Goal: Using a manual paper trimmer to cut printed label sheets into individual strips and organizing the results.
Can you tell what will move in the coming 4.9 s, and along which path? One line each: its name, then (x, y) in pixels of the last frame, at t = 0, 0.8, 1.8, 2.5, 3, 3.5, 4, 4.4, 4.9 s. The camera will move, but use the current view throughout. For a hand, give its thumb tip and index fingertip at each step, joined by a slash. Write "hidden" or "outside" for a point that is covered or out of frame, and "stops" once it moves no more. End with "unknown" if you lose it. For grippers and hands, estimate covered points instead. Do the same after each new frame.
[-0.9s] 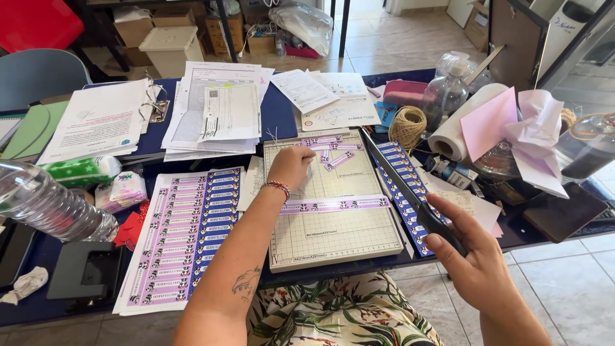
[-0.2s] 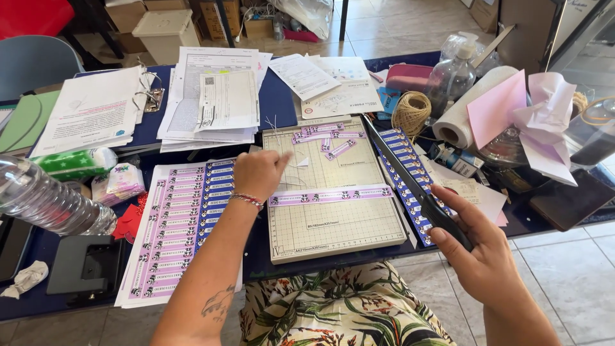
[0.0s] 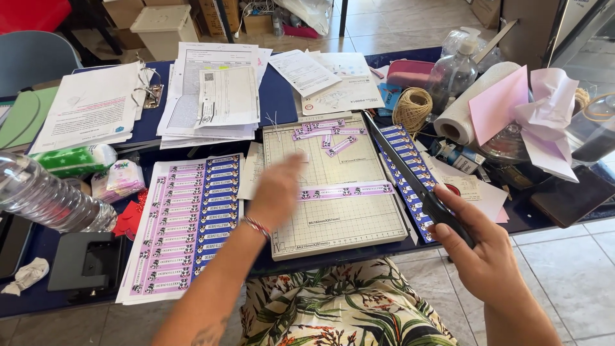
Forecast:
black paper trimmer blade arm: (419, 187) (411, 200) (404, 202) stops
purple panda label strip: (333, 192) (357, 191) (362, 192) (352, 190) (366, 194) (385, 189) (386, 188) (385, 189) (380, 188)
left hand: (291, 180)/(306, 157) (392, 233)/(366, 189) (397, 223)/(378, 188) (395, 220)/(378, 187) (371, 221)/(360, 191) (394, 219)/(383, 190) stops
right hand: (439, 227)/(438, 191) (424, 260)/(425, 216) (421, 262)/(423, 224) (421, 265)/(423, 228) (426, 256)/(426, 224) (424, 260)/(423, 226) stops

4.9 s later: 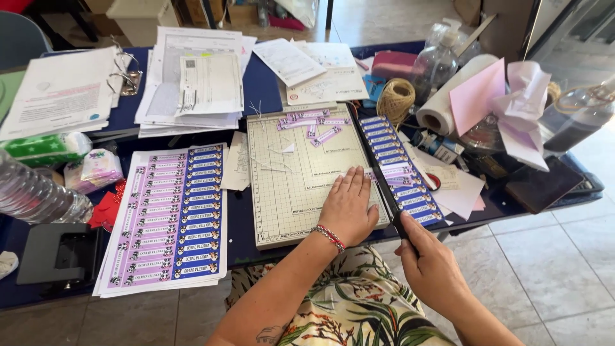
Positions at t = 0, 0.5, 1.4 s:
left hand: (379, 205)/(369, 175) (378, 205)/(369, 175) (355, 188)/(358, 179)
right hand: (404, 245)/(404, 215) (400, 251)/(398, 218) (407, 235)/(409, 199)

